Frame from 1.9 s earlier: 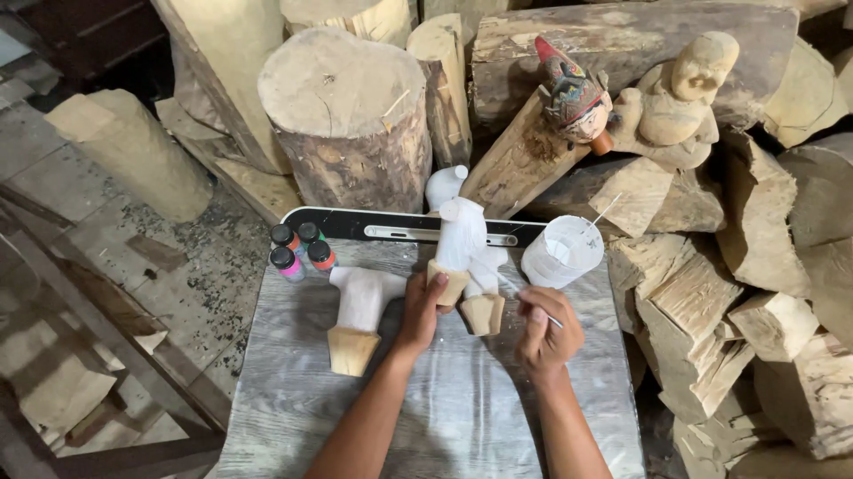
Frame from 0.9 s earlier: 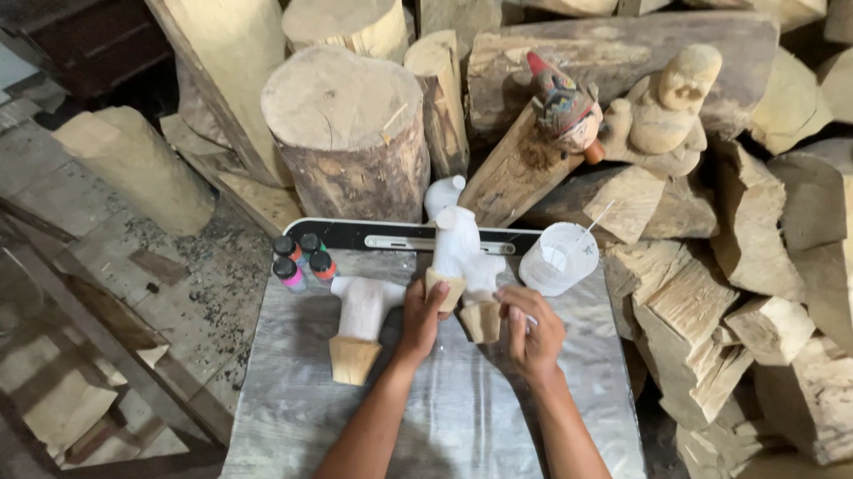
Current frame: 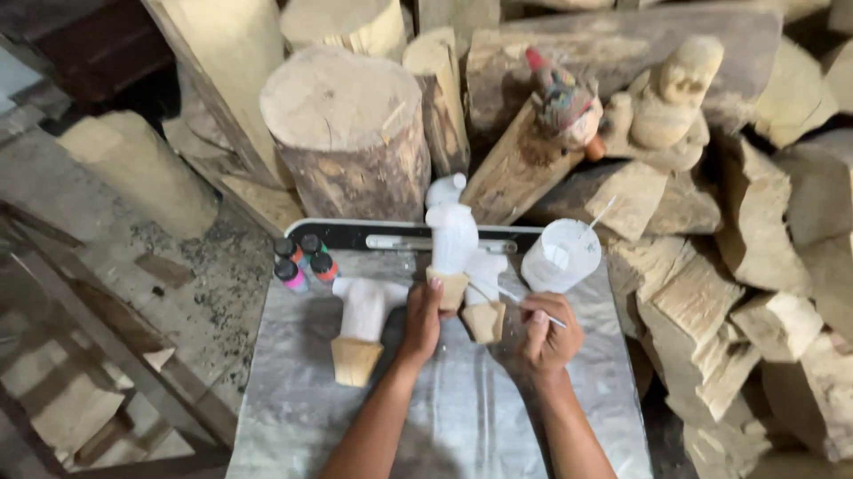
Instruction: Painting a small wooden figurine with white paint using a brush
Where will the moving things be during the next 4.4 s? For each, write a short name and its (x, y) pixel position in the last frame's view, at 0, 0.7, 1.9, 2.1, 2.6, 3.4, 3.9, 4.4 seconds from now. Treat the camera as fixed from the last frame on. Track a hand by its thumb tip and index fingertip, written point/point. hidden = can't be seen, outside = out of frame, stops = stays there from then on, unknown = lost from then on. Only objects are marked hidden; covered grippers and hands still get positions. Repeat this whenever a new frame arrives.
white-painted wooden torso figurine: (452, 255) (431, 250) (429, 255) (433, 258) (441, 258) (442, 254) (448, 251) (452, 253)
thin white paintbrush: (517, 301) (524, 291) (587, 282) (599, 270) (592, 269) (585, 278) (526, 292) (513, 291)
left hand: (435, 279)/(451, 291) (410, 276)/(445, 272) (450, 289)/(452, 291) (462, 303)/(446, 289) (468, 309)/(446, 268) (466, 293)/(431, 263) (454, 291)/(434, 267) (457, 292)/(439, 264)
right hand: (544, 308)/(522, 303) (540, 298)/(520, 291) (602, 289)/(586, 278) (614, 269)/(603, 265) (593, 261)/(584, 269) (596, 274)/(590, 274) (546, 322)/(534, 304) (537, 305)/(518, 293)

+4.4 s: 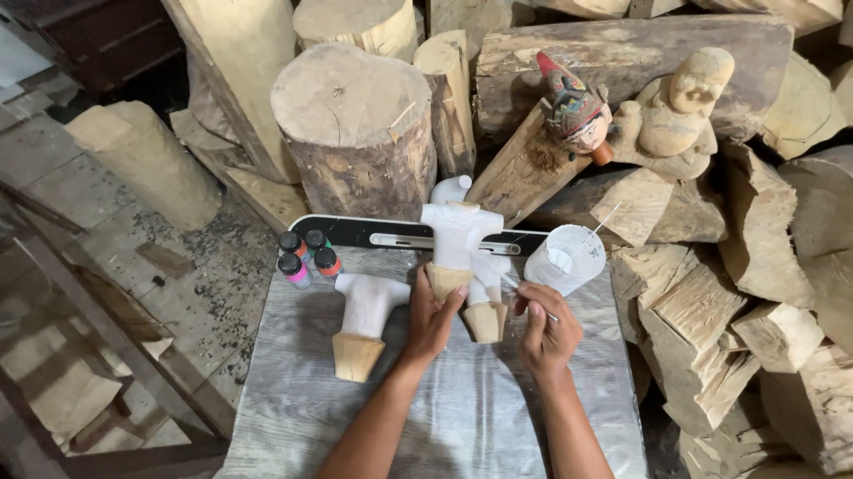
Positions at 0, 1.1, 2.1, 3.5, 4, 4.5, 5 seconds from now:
thin white paintbrush: (517, 287) (527, 279) (517, 286) (508, 269) (509, 267) (494, 244) (500, 271)
right hand: (541, 302)/(521, 289) (549, 296)/(528, 282) (535, 300)/(518, 291) (527, 291)/(513, 277) (534, 273)/(511, 264) (513, 267)/(496, 252) (520, 274)/(499, 271)

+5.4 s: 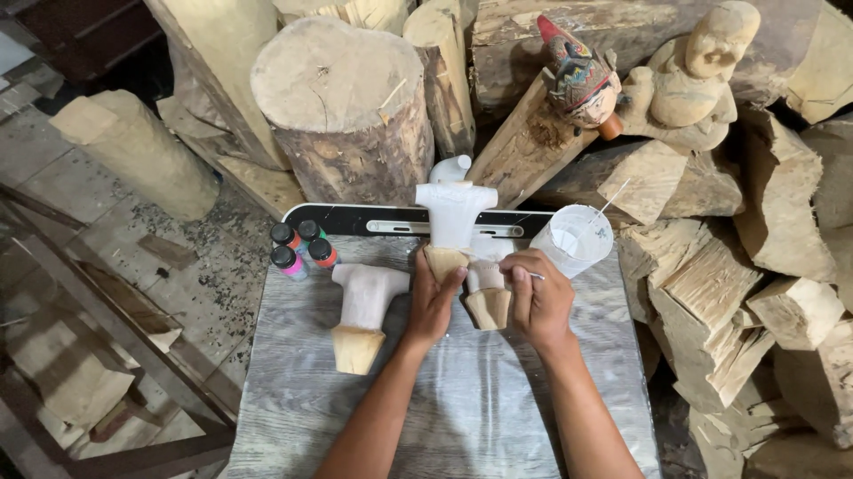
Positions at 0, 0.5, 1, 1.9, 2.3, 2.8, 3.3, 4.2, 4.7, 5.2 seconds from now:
thin white paintbrush: (498, 262) (494, 256) (497, 257) (490, 261) (494, 243) (485, 261) (627, 260) (536, 259) (504, 266) (505, 257)
right hand: (523, 266)/(499, 267) (514, 263)/(492, 252) (518, 266)/(495, 255) (505, 266)/(485, 256) (515, 263)/(492, 250) (499, 266)/(483, 255) (644, 255)/(611, 250) (555, 285)/(540, 269) (525, 274)/(503, 265) (525, 273)/(504, 258)

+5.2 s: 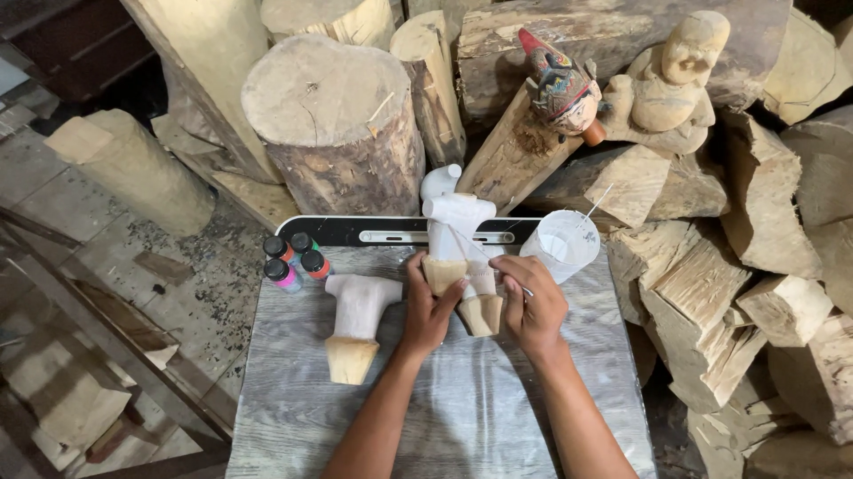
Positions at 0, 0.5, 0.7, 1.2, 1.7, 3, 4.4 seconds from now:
thin white paintbrush: (490, 261) (495, 265) (493, 268) (491, 266) (491, 255) (488, 274) (473, 263)
right hand: (510, 277)/(490, 262) (516, 277)/(496, 263) (512, 279)/(494, 265) (513, 276)/(493, 261) (510, 276)/(493, 259) (504, 281)/(483, 273) (486, 285)/(475, 279)

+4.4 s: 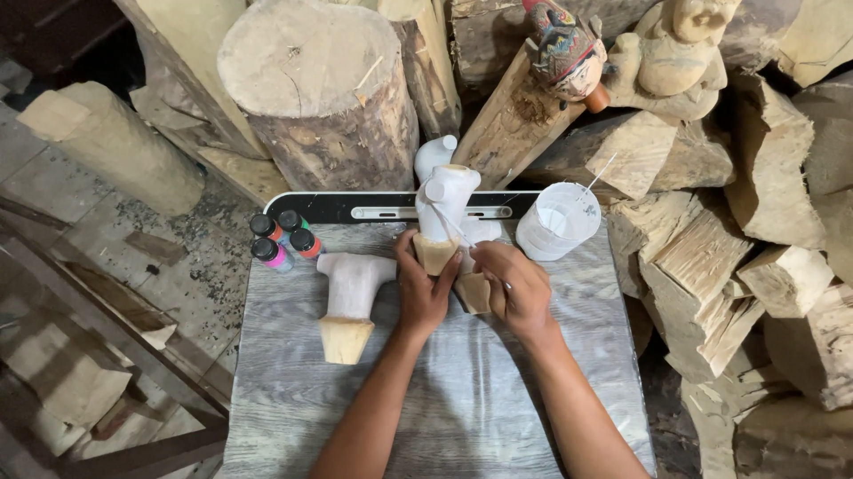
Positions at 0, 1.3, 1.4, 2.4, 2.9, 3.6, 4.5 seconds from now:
white-painted wooden torso figurine: (441, 217) (424, 214) (427, 215) (429, 215) (430, 215) (427, 215) (421, 204)
thin white paintbrush: (469, 245) (577, 215) (583, 218) (480, 257) (470, 258) (476, 260) (620, 209)
left hand: (457, 257)/(413, 230) (447, 255)/(413, 231) (449, 256)/(413, 231) (446, 259)/(403, 231) (447, 256)/(405, 229) (443, 256)/(401, 229) (435, 252)/(416, 230)
right hand: (483, 268)/(471, 261) (583, 208)/(575, 216) (594, 211)/(584, 218) (497, 269)/(479, 260) (486, 268)/(469, 258) (494, 264)/(474, 254) (629, 199)/(613, 206)

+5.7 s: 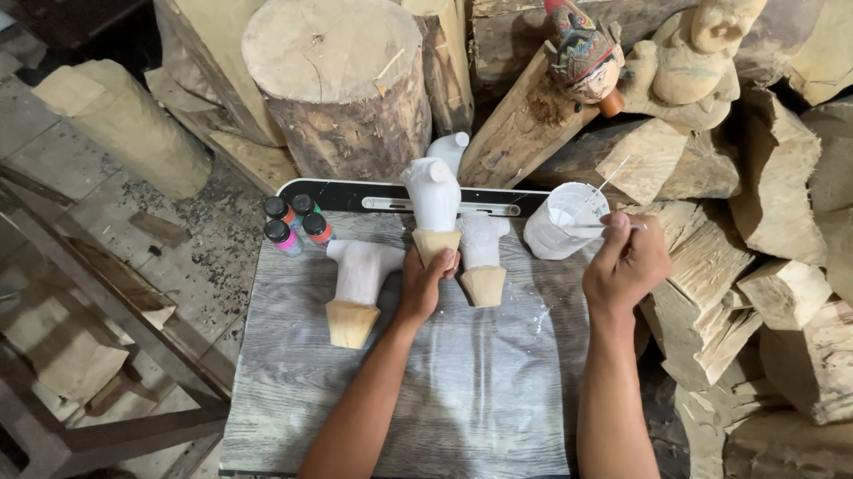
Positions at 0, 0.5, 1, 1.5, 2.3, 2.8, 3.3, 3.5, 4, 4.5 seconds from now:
thin white paintbrush: (600, 226) (494, 247) (514, 255) (505, 240) (501, 250) (509, 256) (503, 236) (508, 248) (515, 249) (520, 245)
left hand: (452, 247)/(453, 255) (459, 247)/(456, 263) (472, 260)/(454, 253) (469, 257)/(453, 248) (474, 259)/(455, 253) (469, 259)/(450, 252) (472, 259)/(447, 247) (473, 257)/(446, 244) (468, 253)/(442, 240) (474, 258)/(441, 235)
right hand: (625, 215)/(605, 225) (510, 270)/(496, 253) (537, 257)/(511, 256) (525, 257)/(505, 246) (517, 265)/(499, 251) (534, 259)/(507, 257) (513, 264)/(499, 250) (524, 272)/(505, 259) (534, 271)/(514, 254) (539, 267)/(519, 251)

